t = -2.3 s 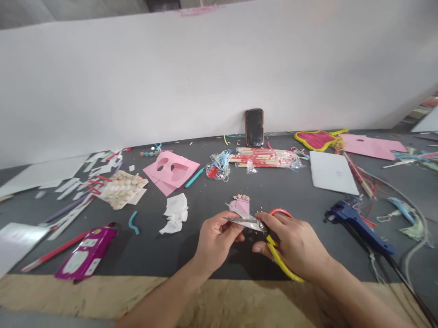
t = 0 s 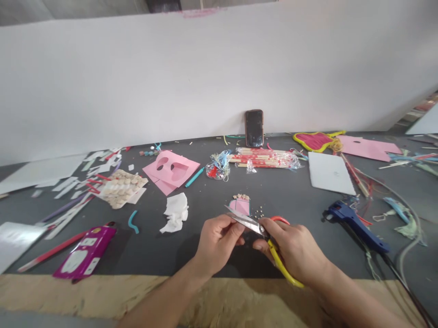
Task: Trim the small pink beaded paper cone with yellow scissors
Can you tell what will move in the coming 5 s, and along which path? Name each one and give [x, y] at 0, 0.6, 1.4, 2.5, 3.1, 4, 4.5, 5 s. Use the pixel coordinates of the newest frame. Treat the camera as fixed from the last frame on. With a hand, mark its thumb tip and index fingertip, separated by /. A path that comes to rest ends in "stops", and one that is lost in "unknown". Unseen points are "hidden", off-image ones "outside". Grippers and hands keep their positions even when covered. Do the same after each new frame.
yellow and red handled scissors: [264, 232] [269, 223] [335, 189] hidden [299, 218] [298, 211] [305, 235] [314, 266]
left hand: [244, 221]/[247, 231] [246, 216]/[247, 224] [243, 212]/[242, 219] [292, 162]/[289, 164] [307, 153]/[304, 151] [249, 200]/[237, 198] [150, 327]/[153, 319] [159, 247]/[167, 228]
right hand: [256, 241]/[259, 229] [261, 228]/[262, 212] [316, 186]/[323, 176] unknown

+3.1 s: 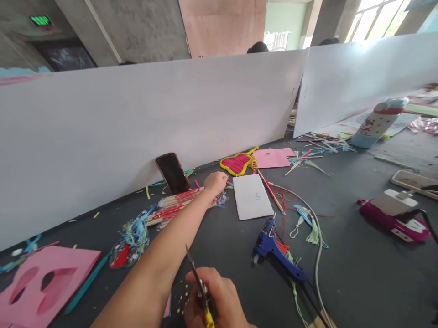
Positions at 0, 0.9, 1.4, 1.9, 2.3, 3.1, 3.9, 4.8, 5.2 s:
yellow and red handled scissors: [205, 302] [203, 289] outside outside outside outside outside outside outside
left hand: [229, 177]/[227, 175] outside unknown
right hand: [189, 304]/[185, 284] [189, 290]/[188, 267] unknown

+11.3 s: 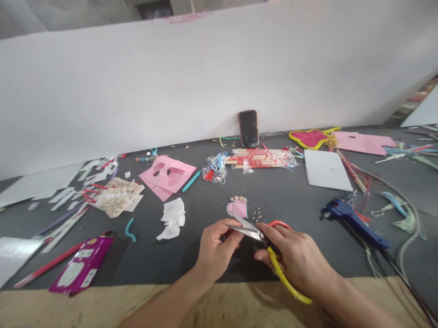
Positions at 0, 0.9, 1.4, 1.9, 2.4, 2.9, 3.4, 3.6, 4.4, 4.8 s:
left hand: [243, 228]/[244, 233] [243, 229]/[245, 237] [244, 229]/[246, 240] [245, 228]/[247, 236] [244, 229]/[246, 241] [245, 230]/[248, 240] [243, 228]/[244, 238] [243, 231]/[247, 237] [246, 229]/[248, 234] [244, 232]/[249, 241]
right hand: [258, 251]/[257, 227] [254, 256]/[255, 225] [256, 249]/[256, 226] [256, 249]/[256, 224] [255, 255]/[258, 225] [257, 251]/[258, 227] [253, 256]/[256, 222] [253, 256]/[256, 223] [256, 248]/[258, 225] [254, 258]/[257, 226]

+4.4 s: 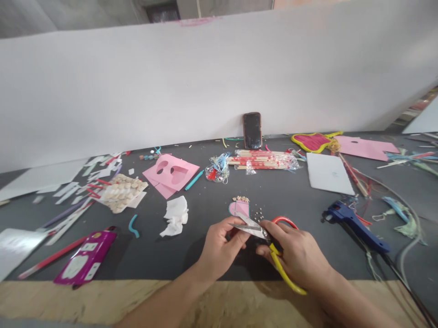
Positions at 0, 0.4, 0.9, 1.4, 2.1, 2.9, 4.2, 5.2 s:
left hand: [249, 228]/[250, 234] [248, 231]/[252, 240] [249, 228]/[251, 237] [247, 233]/[250, 242] [250, 228]/[251, 234] [250, 230]/[252, 243] stops
right hand: [259, 247]/[260, 226] [256, 257]/[259, 226] [260, 247]/[261, 230] [255, 259]/[258, 226] [258, 248]/[261, 229] [260, 248]/[261, 235] [259, 248]/[264, 241] [258, 250]/[262, 239]

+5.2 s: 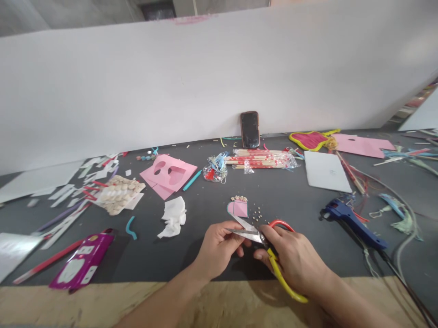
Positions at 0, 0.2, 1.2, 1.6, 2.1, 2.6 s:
yellow and red handled scissors: [266, 242] [265, 243] [265, 241] [266, 241] [265, 239] [270, 227]
left hand: [246, 231]/[250, 240] [247, 231]/[250, 241] [246, 233]/[249, 246] [248, 230]/[251, 242] [244, 222]/[246, 232] [245, 223]/[247, 229]
right hand: [256, 249]/[261, 238] [257, 249]/[264, 243] [253, 256]/[255, 223] [257, 250]/[258, 230] [256, 248]/[259, 228] [267, 234]/[265, 213]

